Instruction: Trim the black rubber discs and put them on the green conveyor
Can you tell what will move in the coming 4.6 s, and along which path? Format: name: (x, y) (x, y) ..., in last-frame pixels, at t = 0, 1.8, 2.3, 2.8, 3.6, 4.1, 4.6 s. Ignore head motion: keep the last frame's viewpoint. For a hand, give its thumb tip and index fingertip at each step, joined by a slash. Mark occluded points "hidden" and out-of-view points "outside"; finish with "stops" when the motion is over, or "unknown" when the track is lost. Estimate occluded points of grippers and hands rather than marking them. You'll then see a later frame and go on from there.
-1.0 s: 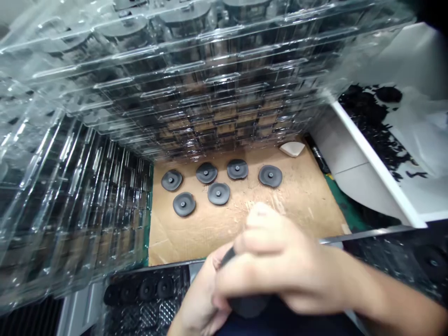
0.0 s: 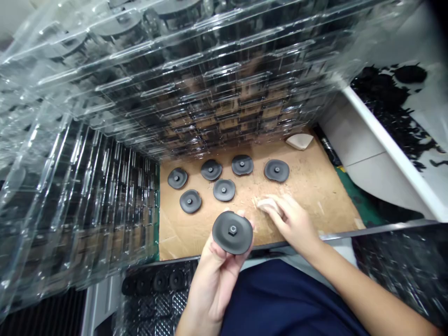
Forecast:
black rubber disc: (232, 232) (272, 272) (273, 275) (273, 277) (248, 251) (263, 259) (271, 281)
white triangular pad: (266, 204) (271, 217) (259, 232) (242, 244) (261, 279) (288, 262) (243, 243)
left hand: (217, 237)/(225, 214) (266, 276)/(281, 241) unknown
right hand: (266, 212)/(260, 203) (275, 213)/(262, 209) (279, 260)/(247, 258) (270, 236)/(242, 249) (253, 270)/(236, 281) (300, 252)/(277, 253) (264, 238)/(243, 246)

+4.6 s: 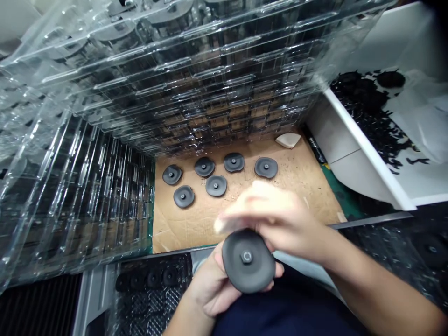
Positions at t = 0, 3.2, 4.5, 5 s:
black rubber disc: (248, 260) (227, 249) hidden hidden
white triangular pad: (223, 225) (235, 264) (181, 287) hidden
left hand: (251, 258)/(261, 247) (230, 248)/(229, 217) unknown
right hand: (241, 220)/(223, 228) (247, 276)/(223, 275) (214, 269)/(197, 279) (203, 262)/(194, 269)

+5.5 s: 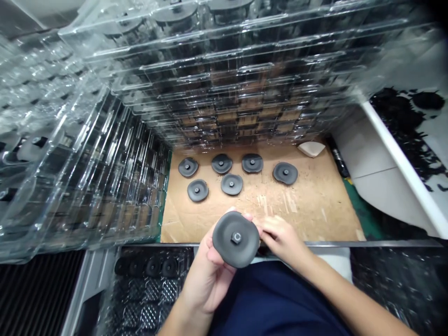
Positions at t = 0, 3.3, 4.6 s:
black rubber disc: (236, 239) (236, 232) (258, 245)
left hand: (215, 252)/(233, 211) (240, 247)/(226, 207) (277, 273)/(220, 201)
right hand: (259, 223)/(249, 224) (262, 274)/(232, 260) (277, 253)/(265, 241)

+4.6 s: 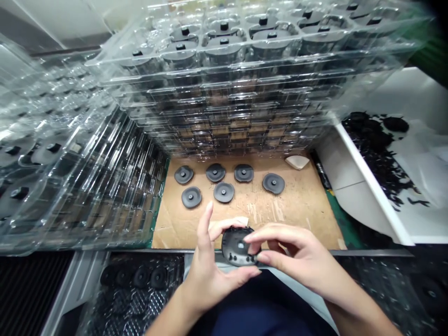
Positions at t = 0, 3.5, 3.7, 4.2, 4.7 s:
black rubber disc: hidden outside (288, 242) (220, 214) (222, 205)
white triangular pad: hidden (240, 218) (240, 218) (241, 221) (255, 199)
left hand: (256, 274)/(208, 206) (215, 213)/(214, 207) (257, 246)/(252, 205) (207, 216)/(210, 200) (210, 212)/(208, 191)
right hand: (256, 254)/(246, 243) (392, 115)/(446, 25) (271, 263)/(265, 208) (244, 232)/(243, 221) (251, 215)/(243, 204)

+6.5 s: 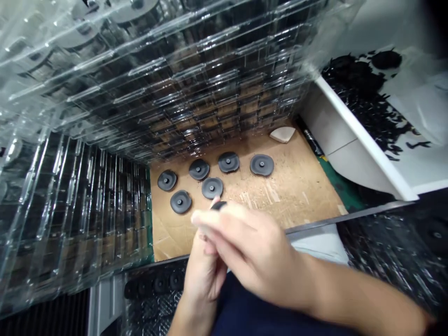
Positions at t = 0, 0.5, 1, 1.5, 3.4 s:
black rubber disc: (218, 208) (233, 240) (234, 234) (234, 230) (246, 259)
white triangular pad: (199, 220) (257, 250) hidden hidden hidden
left hand: (223, 229)/(218, 205) (228, 249)/(224, 211) unknown
right hand: (224, 236)/(203, 228) (256, 252)/(239, 255) (236, 243)/(220, 256) (260, 219)/(250, 214) (236, 225)/(218, 237)

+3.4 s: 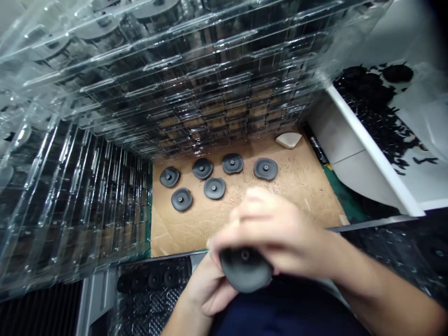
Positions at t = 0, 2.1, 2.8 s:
right hand: (239, 227)/(220, 238) (238, 250)/(215, 255) (266, 251)/(232, 249)

